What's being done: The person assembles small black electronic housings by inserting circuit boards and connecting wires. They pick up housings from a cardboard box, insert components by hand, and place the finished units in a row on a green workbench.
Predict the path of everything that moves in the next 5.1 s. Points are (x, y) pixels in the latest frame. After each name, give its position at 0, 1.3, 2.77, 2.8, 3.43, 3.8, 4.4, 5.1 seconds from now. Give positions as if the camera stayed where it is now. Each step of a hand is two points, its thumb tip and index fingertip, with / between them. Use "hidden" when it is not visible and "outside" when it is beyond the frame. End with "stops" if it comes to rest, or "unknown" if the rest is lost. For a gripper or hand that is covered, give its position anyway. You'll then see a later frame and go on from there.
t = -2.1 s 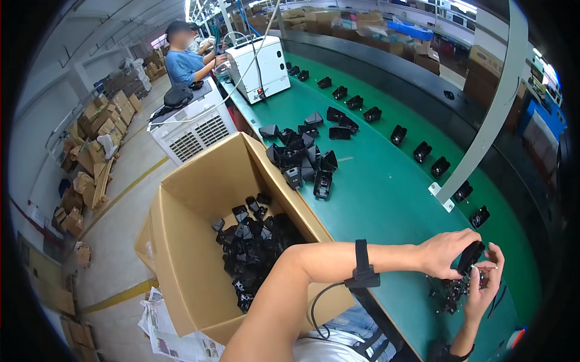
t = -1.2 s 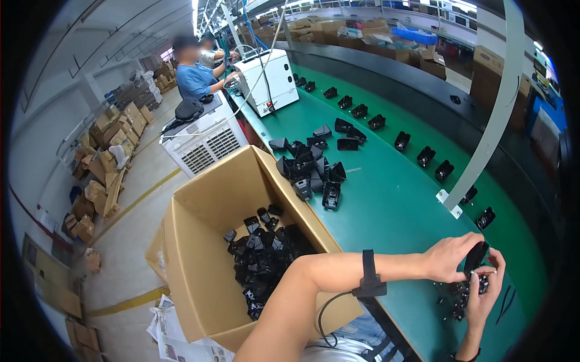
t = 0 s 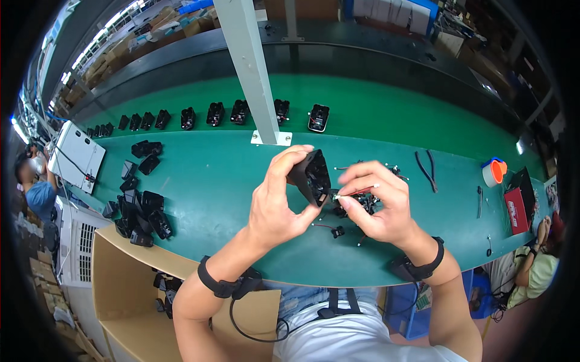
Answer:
black plastic housing: (312, 177) (333, 192) (339, 189) (337, 190) (343, 116) (340, 107) (329, 110) (311, 115)
pile of black plastic housings: (138, 210) (138, 210) (138, 210) (138, 210) (138, 210) (138, 210) (138, 210) (159, 207)
left hand: (321, 197)/(304, 154) (341, 217)/(328, 162) (353, 214)/(327, 158) (353, 213)/(324, 158) (222, 170)/(205, 148) (121, 203)/(104, 197) (135, 198)/(121, 188) (160, 192)/(145, 176)
right hand: (343, 199)/(345, 192) (341, 203)/(344, 198) (355, 190)/(352, 192) (356, 188)/(352, 193) (352, 137)/(351, 122) (340, 118)/(343, 109) (178, 167)/(170, 148) (157, 181)/(154, 167)

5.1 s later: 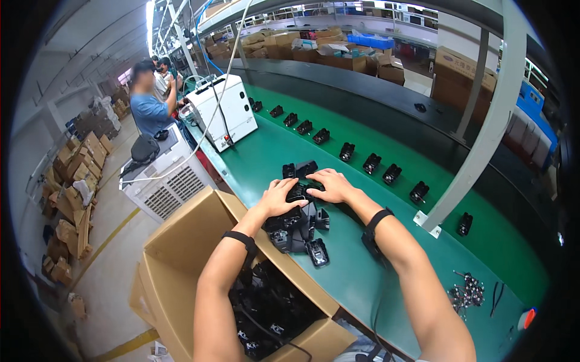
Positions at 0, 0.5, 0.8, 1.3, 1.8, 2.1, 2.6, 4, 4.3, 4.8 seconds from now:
black plastic housing: hidden hidden hidden hidden (422, 275) (434, 297) (456, 294) (458, 301) (457, 301) (474, 230)
pile of black plastic housings: (297, 215) (334, 242) (342, 249) (344, 246) (335, 239) stops
small wired circuit board: hidden hidden hidden hidden hidden (466, 271) (450, 296) hidden hidden hidden
left hand: (305, 204)/(295, 179) (360, 226)/(348, 201) (344, 239)/(343, 214) (375, 258)/(388, 230) (400, 277)/(422, 258) (411, 301)/(438, 276) (433, 306)/(457, 274) (433, 311)/(463, 274) (440, 316)/(457, 275) (412, 248)/(422, 218)
right hand: (309, 193)/(308, 178) (374, 225)/(380, 206) (390, 264)/(390, 239) (403, 275)/(410, 264) (466, 275)/(469, 263) (463, 277)/(463, 270) (452, 299)/(455, 294) (441, 311)/(436, 301) (447, 304)/(437, 300) (465, 235)/(464, 228)

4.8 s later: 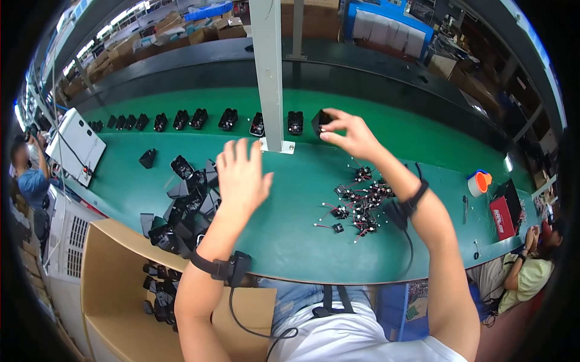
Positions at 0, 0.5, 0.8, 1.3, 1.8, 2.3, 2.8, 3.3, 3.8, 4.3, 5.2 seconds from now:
black plastic housing: (322, 123) (306, 123) stops
black plastic housing: hidden (281, 185) (297, 189) (302, 196) (320, 200) (323, 186) (331, 179) (333, 185) (315, 192) (325, 127) (312, 127)
black plastic housing: hidden hidden hidden hidden hidden hidden hidden hidden (222, 169) (217, 161) (306, 204)
small wired circuit board: hidden hidden (369, 169) (371, 170) (330, 187) (336, 185) (337, 198) (322, 206) hidden hidden hidden
left hand: (269, 177)/(257, 142) (273, 192)/(263, 181) (300, 209)/(303, 184) (310, 205)/(316, 184) (327, 210)/(321, 189) (322, 206)/(315, 175) (322, 203)/(324, 175) (319, 195)/(325, 179) (316, 182)/(312, 161) (235, 182)/(223, 156) (302, 226)/(298, 203)
right hand: (323, 136)/(322, 130) (337, 132)/(333, 119) (366, 177)/(367, 166) (367, 176)/(369, 169) (333, 186)/(330, 180) (340, 186)/(339, 161) (341, 203)/(342, 185) (329, 210)/(327, 199) (328, 227)/(321, 209) (329, 141)/(331, 132) (339, 197)/(330, 191)

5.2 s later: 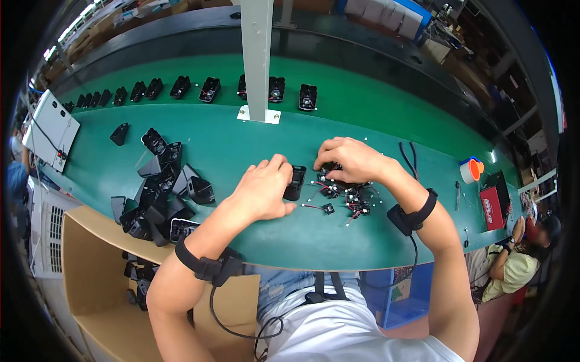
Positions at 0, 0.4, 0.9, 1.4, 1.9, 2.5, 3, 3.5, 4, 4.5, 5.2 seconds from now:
black plastic housing: (294, 182) (292, 179) (299, 183) (299, 183) (305, 174) (309, 151) (315, 155) (312, 151) (327, 98) (278, 88) (278, 88)
black plastic housing: hidden hidden hidden hidden hidden hidden (200, 190) (200, 190) hidden hidden (289, 175)
small wired circuit board: (326, 167) (327, 141) (300, 160) (301, 160) (316, 167) (317, 170) (315, 173) hidden hidden hidden hidden
small wired circuit board: hidden hidden hidden hidden hidden hidden hidden hidden (307, 153) (304, 150) (306, 176)
left hand: (289, 206)/(284, 180) (304, 173)/(293, 149) (291, 163)/(297, 146) (304, 173)/(295, 133) (299, 193)/(298, 162) (279, 148)/(302, 139) (290, 144)/(305, 146) (303, 147)/(298, 163) (219, 206)/(211, 163) (208, 211)/(200, 176) (292, 199)/(297, 156)
right hand: (330, 174)/(320, 167) (328, 144)/(327, 135) (309, 161)/(309, 144) (310, 160)/(312, 151) (324, 171)/(324, 162) (325, 174)/(326, 164) (316, 175)/(317, 165) (331, 186)/(319, 165) (327, 111)/(325, 102) (298, 161)/(307, 151) (317, 180)/(319, 170)

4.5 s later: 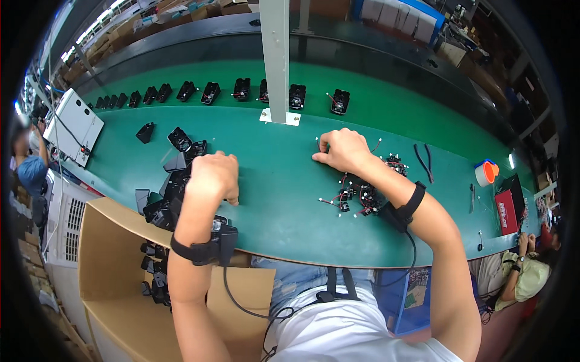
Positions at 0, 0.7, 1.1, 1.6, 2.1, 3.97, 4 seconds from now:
black plastic housing: hidden (307, 166) (330, 157) (334, 153) (338, 161) (327, 181) (325, 182)
small wired circuit board: (324, 152) (324, 174) (327, 171) (309, 182) (324, 189) hidden hidden
left hand: (231, 204)/(224, 172) (310, 192)/(316, 153) (333, 187)/(312, 152) (323, 173)/(308, 156) (328, 179)/(316, 160) (332, 186)/(323, 160) (332, 186)/(323, 159)
right hand: (317, 161)/(326, 152) (334, 175)/(335, 165) (346, 164)/(348, 159) (327, 179)/(330, 175) (344, 183)/(349, 178) (332, 194)/(321, 185) (333, 193)/(322, 186)

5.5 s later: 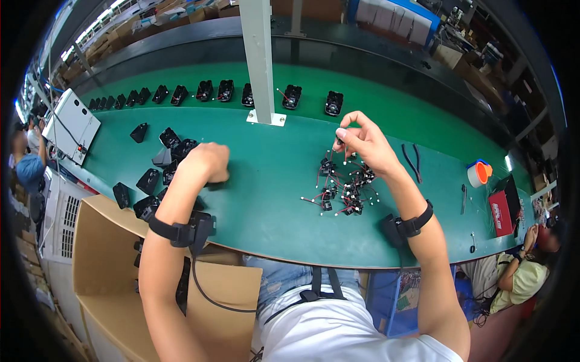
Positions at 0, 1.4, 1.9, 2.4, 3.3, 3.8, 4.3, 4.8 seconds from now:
black plastic housing: (216, 177) (299, 180) (300, 188) (303, 180) (309, 165) (345, 104) (342, 106) (337, 104)
black plastic housing: hidden (170, 140) (170, 140) (170, 140) (170, 140) (170, 139) (194, 138) (220, 137)
black plastic housing: hidden (185, 151) (185, 151) (185, 151) (185, 151) (205, 161) (225, 171) (218, 168)
small wired circuit board: (340, 140) (313, 189) (306, 195) hidden hidden hidden hidden hidden
left hand: (223, 170)/(217, 161) (280, 194)/(295, 169) (284, 194)/(298, 176) (296, 177)/(295, 180) (285, 119)/(277, 142) (207, 153)/(190, 136) (248, 152)/(238, 127) (217, 141)/(210, 128)
right hand: (339, 131)/(343, 133) (319, 190)/(318, 183) (311, 196)/(314, 191) (319, 209)/(315, 192) (344, 149)/(329, 166) (346, 115)/(346, 109) (349, 118)/(343, 109) (359, 162)/(354, 153)

